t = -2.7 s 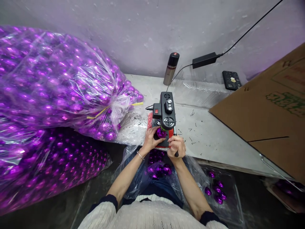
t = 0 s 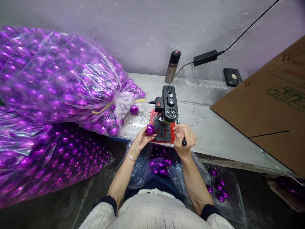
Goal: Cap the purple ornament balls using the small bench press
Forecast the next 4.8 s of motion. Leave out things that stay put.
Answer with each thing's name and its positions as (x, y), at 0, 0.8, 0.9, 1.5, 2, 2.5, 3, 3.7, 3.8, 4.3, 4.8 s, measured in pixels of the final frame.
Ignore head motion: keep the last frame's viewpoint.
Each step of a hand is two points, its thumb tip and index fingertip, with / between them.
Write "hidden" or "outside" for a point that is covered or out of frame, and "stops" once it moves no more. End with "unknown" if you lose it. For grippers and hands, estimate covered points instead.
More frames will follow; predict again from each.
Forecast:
purple ornament ball: (151, 130) (157, 129) (158, 129) (159, 125) (157, 124) (162, 128) (165, 129) (159, 131) (158, 132) (152, 135) (151, 127)
left hand: (148, 126)/(151, 126) (161, 133)/(156, 122) (163, 133)/(157, 122) (163, 129)/(158, 120) (159, 126)/(156, 121) (166, 132)/(162, 123) (168, 133)/(164, 123) (163, 136)/(158, 125) (162, 136)/(158, 125) (157, 138)/(152, 128) (148, 124)/(150, 124)

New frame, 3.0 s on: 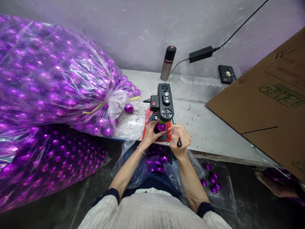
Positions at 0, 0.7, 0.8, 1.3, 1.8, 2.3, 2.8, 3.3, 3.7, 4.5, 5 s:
black press lever handle: (179, 142) (179, 141) (179, 141) (179, 141) (180, 141) (180, 141) (179, 141) (177, 143) (174, 144) (173, 144) (171, 144)
purple ornament ball: (161, 127) (155, 130) (154, 131) (148, 134) (146, 126) (156, 125) (158, 128) stops
left hand: (164, 132)/(160, 122) (159, 135)/(154, 124) (158, 135)/(153, 124) (153, 137)/(148, 128) (143, 123)/(146, 123) (159, 128)/(153, 121) (162, 133)/(158, 123) stops
right hand: (174, 130)/(168, 135) (174, 130)/(168, 135) (174, 130)/(169, 136) (174, 130)/(170, 136) (175, 130)/(169, 136) (174, 130)/(169, 135) (174, 130)/(169, 135) (173, 132)/(168, 137) (171, 136)/(167, 138) (171, 138)/(166, 139) (169, 137)/(165, 140)

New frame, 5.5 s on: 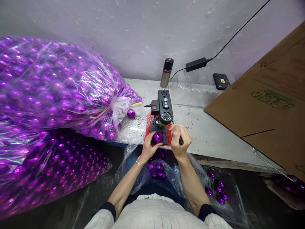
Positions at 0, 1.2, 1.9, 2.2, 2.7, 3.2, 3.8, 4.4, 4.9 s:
black press lever handle: (181, 140) (180, 143) (179, 143) (179, 143) (179, 143) (175, 146) (174, 147) (181, 141) (177, 144)
purple ornament ball: (131, 114) (156, 130) (154, 126) (156, 128) (160, 131) (160, 131) (160, 131) (158, 135) hidden
left hand: (161, 145)/(156, 132) (160, 136)/(156, 126) (157, 131)/(154, 123) (158, 133)/(154, 124) (163, 137)/(159, 126) (164, 137)/(160, 126) (164, 137)/(160, 127) (162, 142)/(159, 130) (136, 120)/(131, 116)
right hand: (176, 128)/(171, 136) (175, 132)/(169, 138) (174, 133)/(169, 138) (174, 133)/(169, 138) (174, 133)/(169, 137) (171, 137)/(167, 141) (173, 140)/(167, 142) (176, 131)/(171, 138) (173, 134)/(170, 141)

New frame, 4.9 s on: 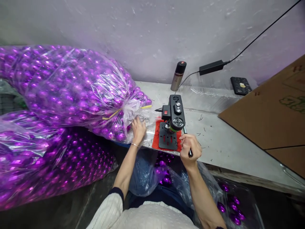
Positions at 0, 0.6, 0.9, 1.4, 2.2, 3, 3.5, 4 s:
black press lever handle: (190, 151) (189, 152) (189, 152) (190, 152) (191, 151) (189, 152) (186, 154) (183, 155)
purple ornament ball: hidden (140, 111) (141, 115) (153, 128) (165, 134) (169, 136) stops
left hand: (145, 122)/(140, 118) (142, 111)/(139, 109) (145, 118)/(141, 113) (151, 126)/(154, 127) (169, 136)/(164, 130) (172, 140)/(169, 131) stops
right hand: (185, 140)/(181, 148) (186, 141)/(180, 147) (185, 141)/(179, 147) (186, 139)/(181, 146) (186, 140)/(180, 144) (184, 142)/(179, 146) (183, 146)/(177, 147) (182, 145)/(176, 148)

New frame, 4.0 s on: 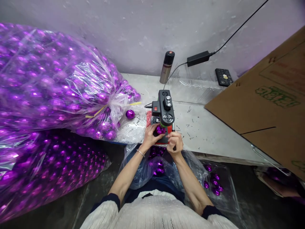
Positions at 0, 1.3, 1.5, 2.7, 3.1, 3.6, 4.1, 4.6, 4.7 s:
black press lever handle: (174, 147) (181, 144) (181, 144) (180, 145) (178, 146) (177, 146) (179, 145) (182, 144) (182, 144)
purple ornament ball: (130, 114) (138, 124) (147, 128) (159, 129) (161, 130) (161, 130) (160, 130) (165, 157) hidden
left hand: (164, 133)/(160, 124) (133, 119)/(140, 121) (143, 123)/(148, 123) (165, 135)/(160, 123) (164, 135)/(160, 125) (164, 135)/(160, 125) (164, 134)/(160, 123) (166, 163)/(162, 143) (160, 146)/(154, 131)
right hand: (173, 138)/(168, 141) (177, 133)/(172, 139) (177, 133)/(172, 139) (175, 134)/(171, 139) (174, 137)/(170, 140) (174, 139)/(169, 141) (176, 135)/(170, 140) stops

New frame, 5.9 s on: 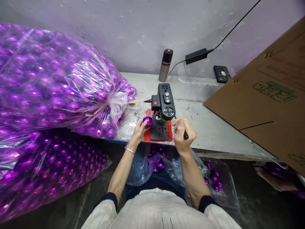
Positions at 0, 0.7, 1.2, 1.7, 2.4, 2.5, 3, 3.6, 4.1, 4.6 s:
black press lever handle: (185, 135) (184, 137) (178, 141) (177, 143) (181, 141) stops
purple ornament ball: (148, 122) (160, 127) (159, 127) (160, 128) (160, 128) (160, 133) hidden hidden hidden hidden
purple ornament ball: hidden hidden hidden hidden hidden hidden hidden (143, 115) (157, 126) (158, 125)
left hand: (147, 121)/(147, 120) (162, 132)/(157, 123) (162, 132)/(156, 123) (162, 132)/(156, 124) (163, 132)/(157, 124) (162, 139)/(158, 129) (135, 109)/(135, 104) (140, 111)/(143, 112) (159, 129)/(155, 122) (162, 130)/(157, 121)
right hand: (180, 123)/(173, 131) (179, 125)/(173, 133) (174, 132)/(169, 136) (173, 136)/(168, 137) (177, 131)/(171, 137) (178, 129)/(172, 135) (176, 131)/(171, 138) (176, 130)/(171, 137) stops

